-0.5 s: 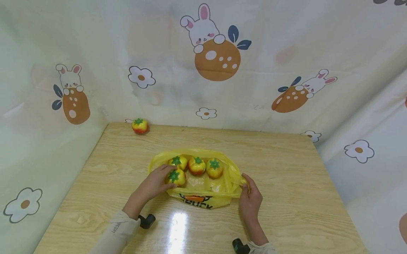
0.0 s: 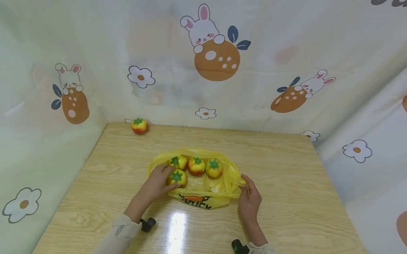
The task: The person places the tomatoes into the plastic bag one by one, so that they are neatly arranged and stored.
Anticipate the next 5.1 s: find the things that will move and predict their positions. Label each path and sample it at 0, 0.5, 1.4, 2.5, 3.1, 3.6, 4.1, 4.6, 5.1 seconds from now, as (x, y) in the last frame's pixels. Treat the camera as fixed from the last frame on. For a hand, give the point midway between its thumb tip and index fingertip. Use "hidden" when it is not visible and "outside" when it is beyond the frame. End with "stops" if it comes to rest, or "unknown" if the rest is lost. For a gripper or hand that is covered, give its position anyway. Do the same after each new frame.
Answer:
yellow-red tomato with green top: (140, 126) (140, 126) (140, 126) (140, 126) (140, 126) (141, 124) (142, 124) (149, 137) (147, 151)
left hand: (185, 174) (176, 159) (154, 147) (151, 130) (151, 130) (155, 127) (153, 125) (157, 136) (156, 150)
right hand: (249, 178) (249, 179) (248, 178) (253, 177) stops

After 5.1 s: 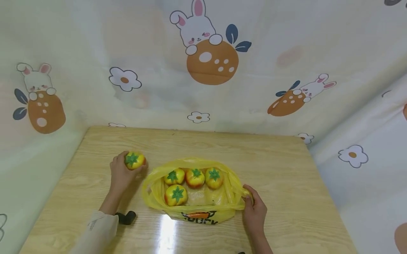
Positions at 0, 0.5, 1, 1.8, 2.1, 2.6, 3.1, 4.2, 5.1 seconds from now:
yellow-red tomato with green top: (135, 161) (138, 165) (152, 164) (165, 172) (174, 174) (187, 187) (188, 189) (195, 192) (194, 194)
left hand: (145, 158) (147, 158) (160, 159) (174, 168) (184, 171) (197, 183) (197, 185) (204, 188) (202, 191)

